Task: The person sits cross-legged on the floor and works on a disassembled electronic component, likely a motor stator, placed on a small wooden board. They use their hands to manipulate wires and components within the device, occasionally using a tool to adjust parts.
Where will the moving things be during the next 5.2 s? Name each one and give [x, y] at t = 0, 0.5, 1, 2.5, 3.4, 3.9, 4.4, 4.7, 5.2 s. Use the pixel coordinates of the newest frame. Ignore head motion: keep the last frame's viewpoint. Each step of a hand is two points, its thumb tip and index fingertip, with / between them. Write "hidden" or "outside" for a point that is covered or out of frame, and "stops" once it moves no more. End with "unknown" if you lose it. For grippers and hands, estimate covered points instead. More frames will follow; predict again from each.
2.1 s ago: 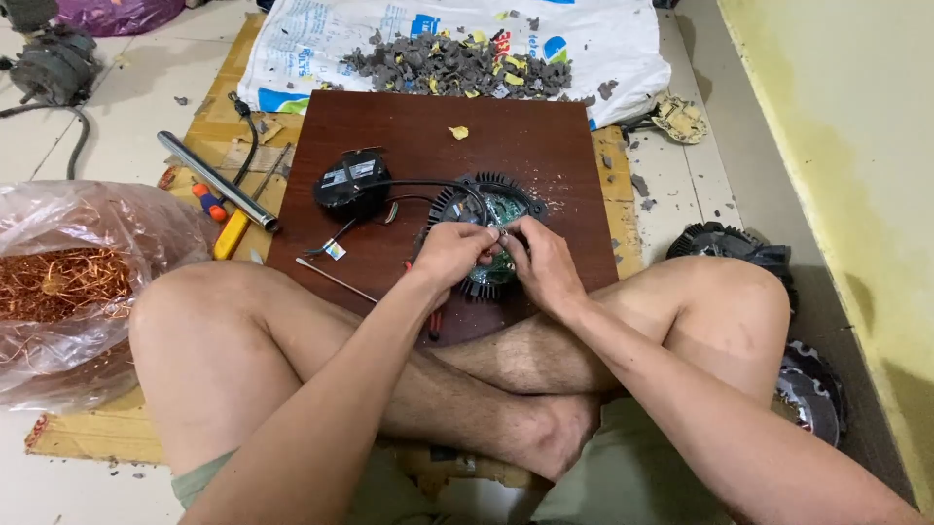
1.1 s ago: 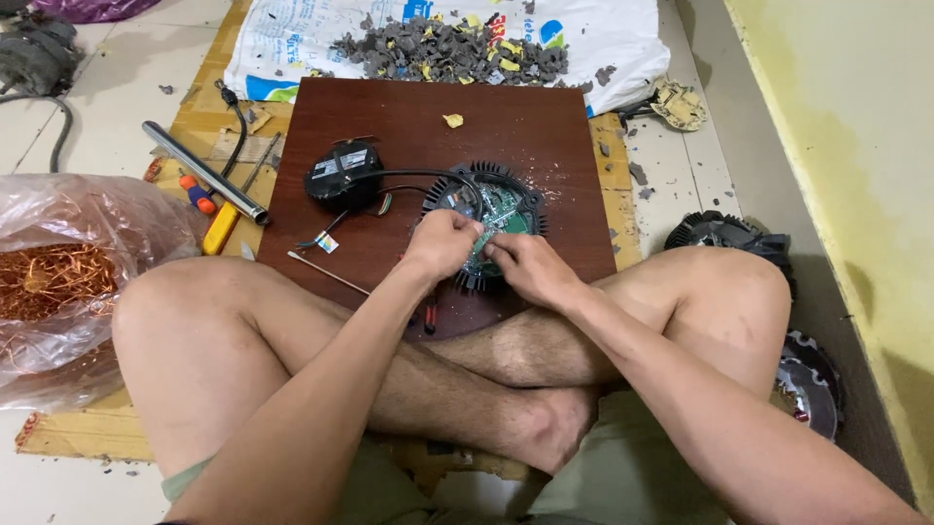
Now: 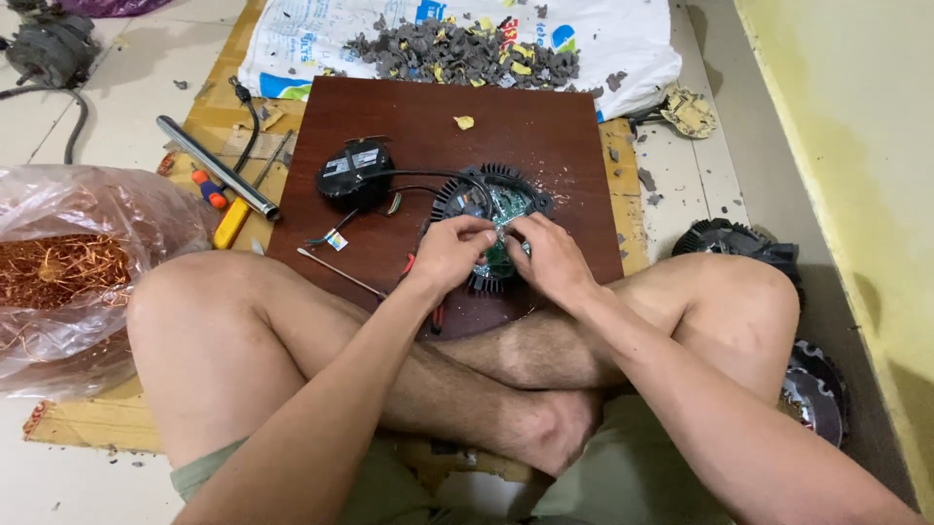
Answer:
small copper-wound coil component: [498, 232] [496, 237] [499, 230] [493, 249] [490, 248] [495, 249] [484, 248] [486, 268] [493, 248]
left hand: [495, 235]/[494, 225] [490, 238]/[495, 229] [498, 231]/[497, 223] [490, 247]/[494, 239] [489, 249]/[489, 241] [495, 253]/[495, 241] [480, 253]/[479, 242] [483, 272]/[481, 261] [493, 250]/[493, 246]
right hand: [509, 242]/[507, 237] [503, 249]/[503, 259] [513, 244]/[526, 261] [492, 251]/[500, 269] [503, 260]/[513, 276] [519, 227]/[543, 239] [511, 246]/[501, 240] [502, 250]/[501, 248] [500, 236]/[502, 239]

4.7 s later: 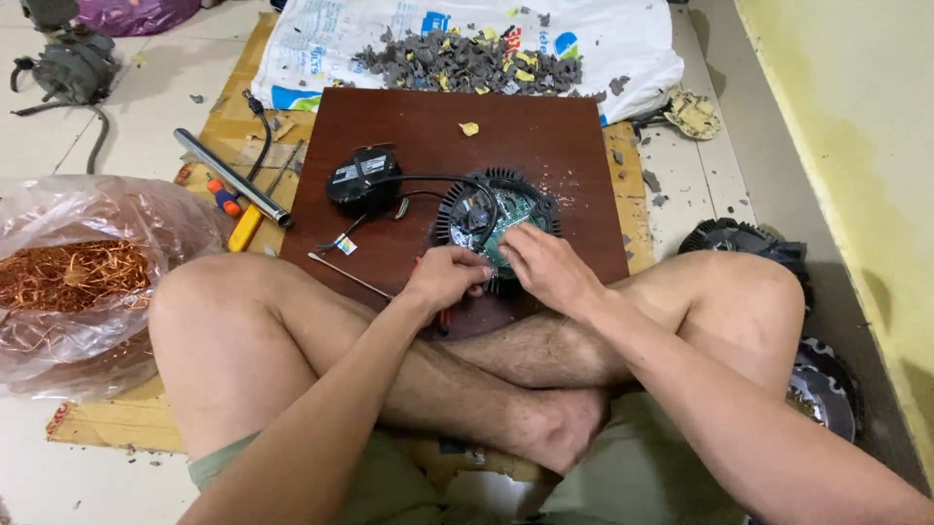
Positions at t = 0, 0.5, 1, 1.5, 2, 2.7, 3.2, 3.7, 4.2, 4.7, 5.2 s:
small copper-wound coil component: [490, 270] [497, 250] [508, 241] [505, 243] [502, 250] [502, 242] [501, 241] [496, 241] [508, 249] [525, 227] [515, 235]
left hand: [488, 274]/[485, 264] [497, 252]/[497, 248] [506, 237]/[506, 236] [498, 249]/[512, 235] [496, 255]/[502, 248] [501, 232]/[498, 220] [492, 239]/[494, 228] [492, 245]/[491, 231] [499, 258]/[506, 246] [527, 233]/[524, 220] [506, 240]/[516, 234]
right hand: [506, 252]/[505, 250] [504, 238]/[506, 241] [516, 239]/[517, 249] [514, 234]/[516, 245] [505, 249]/[507, 260] [504, 247]/[501, 246] [505, 247]/[514, 258] [505, 256]/[509, 257] [530, 229]/[531, 240] [539, 221]/[532, 223] [528, 233]/[525, 235]

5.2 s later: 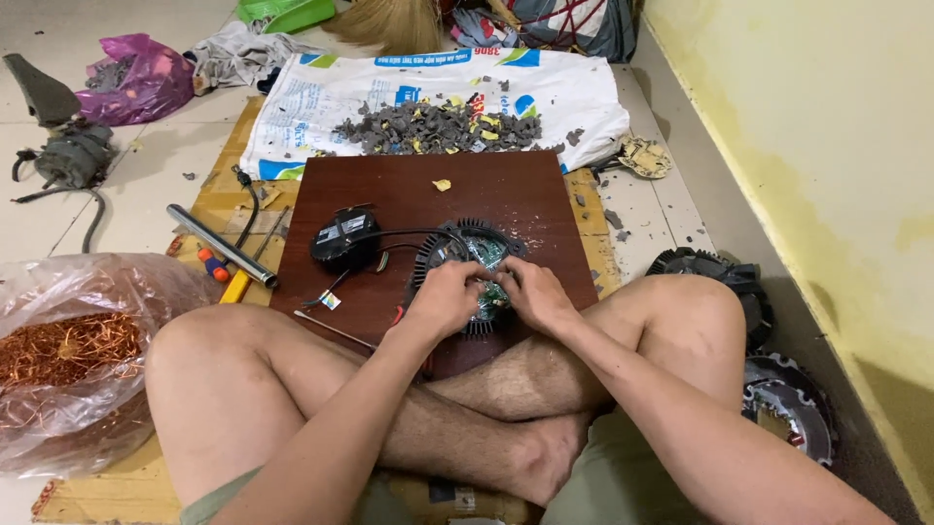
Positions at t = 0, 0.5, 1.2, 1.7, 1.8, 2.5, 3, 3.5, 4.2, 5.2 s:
small copper-wound coil component: [486, 279] [490, 277] [485, 292] [479, 294] [474, 289] [470, 280] [483, 296] [456, 284] [467, 289] [472, 283]
left hand: [477, 283]/[487, 277] [483, 277]/[487, 273] [485, 298]/[487, 285] [479, 301]/[477, 289] [474, 294]/[475, 284] [469, 278]/[469, 268] [484, 302]/[483, 285] [455, 279]/[448, 269] [471, 290]/[457, 276] [470, 275]/[451, 272]
right hand: [497, 276]/[496, 278] [500, 278]/[498, 282] [508, 268]/[503, 276] [503, 271]/[500, 275] [502, 273]/[499, 278] [490, 281]/[484, 288] [505, 267]/[500, 278] [491, 296]/[495, 314] [511, 290]/[507, 297] [508, 296]/[513, 298]

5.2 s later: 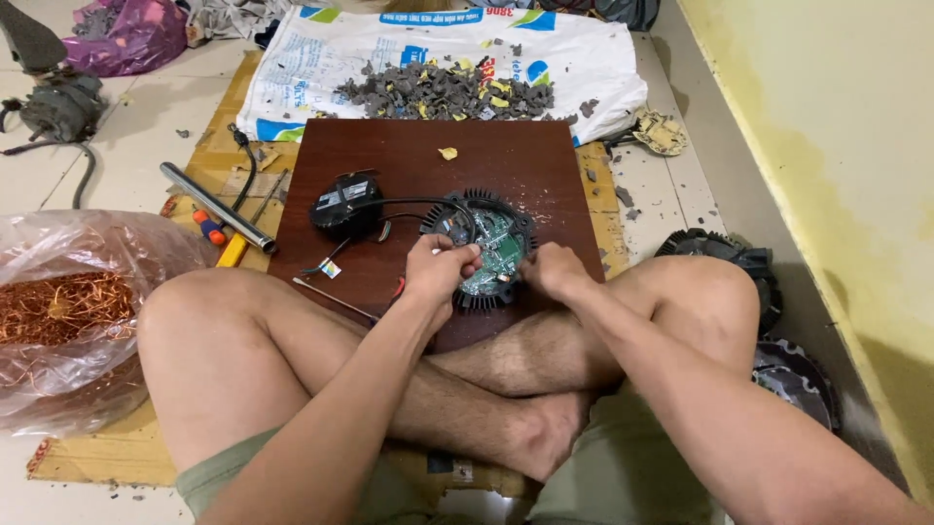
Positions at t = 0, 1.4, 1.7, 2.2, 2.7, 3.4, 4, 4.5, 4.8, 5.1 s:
small copper-wound coil component: [477, 255] [475, 246] [490, 254] [483, 251] [456, 234] [482, 263] [479, 241] [464, 237] [478, 243] [477, 245]
left hand: [475, 247]/[456, 243] [477, 268]/[475, 261] [493, 254]/[477, 242] [486, 274]/[483, 266] [459, 256]/[456, 246] [480, 263]/[474, 258] [480, 265]/[479, 256] [463, 256]/[462, 252] [490, 266]/[484, 258] [478, 246]/[464, 238]
right hand: [512, 271]/[517, 273] [515, 250]/[516, 254] [512, 259]/[507, 262] [530, 232]/[525, 238] [528, 245]/[521, 258] [495, 265]/[498, 262] [509, 244]/[511, 254] [501, 269]/[492, 272] [525, 243]/[514, 247] [500, 280]/[503, 305]

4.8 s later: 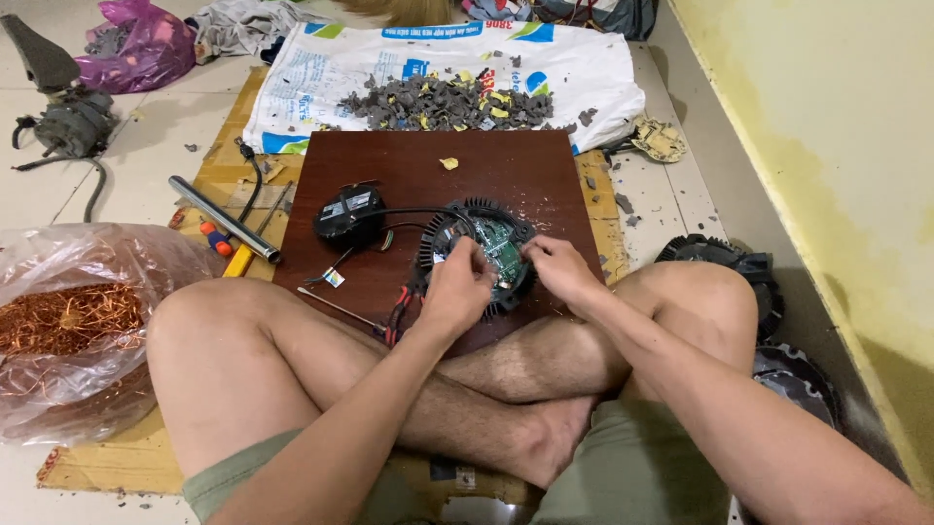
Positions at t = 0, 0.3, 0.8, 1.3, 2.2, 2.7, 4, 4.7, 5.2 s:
small copper-wound coil component: [479, 254] [478, 255] [475, 256] [467, 246] [460, 255] [464, 255] [446, 248] [463, 249] [464, 263]
left hand: [491, 276]/[484, 268] [479, 257]/[465, 249] [479, 273]/[475, 268] [468, 250]/[451, 243] [456, 277]/[457, 271] [447, 282]/[456, 272] [445, 269]/[443, 264] [462, 262]/[458, 262] [469, 269]/[458, 261]
right hand: [526, 253]/[515, 257] [501, 290]/[504, 314] [530, 237]/[522, 248] [502, 303]/[510, 320] [518, 238]/[495, 243] [495, 274]/[495, 255] [521, 242]/[518, 243] [505, 245]/[506, 253] [490, 248]/[483, 239]

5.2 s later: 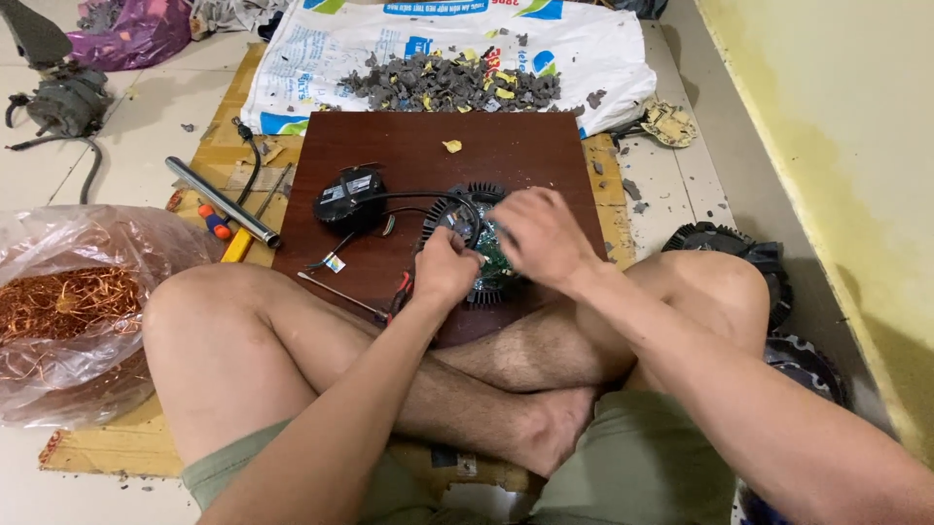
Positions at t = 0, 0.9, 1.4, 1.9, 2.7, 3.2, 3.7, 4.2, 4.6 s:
small copper-wound coil component: [467, 248] [480, 238] [466, 236] [457, 223] [455, 235] [477, 244] [472, 245] [472, 240] [471, 236]
left hand: [472, 253]/[460, 245] [483, 247]/[475, 242] [468, 245]/[459, 241] [465, 228]/[446, 222] [456, 231]/[440, 230] [473, 242]/[456, 247] [469, 239]/[453, 243] [472, 240]/[457, 237] [474, 240]/[466, 234]
right hand: [494, 233]/[487, 223] [500, 228]/[497, 233] [503, 228]/[497, 237] [490, 261]/[504, 266] [494, 269]/[498, 281] [485, 249]/[476, 246] [501, 225]/[499, 236] [499, 241]/[488, 249] [500, 231]/[499, 248]

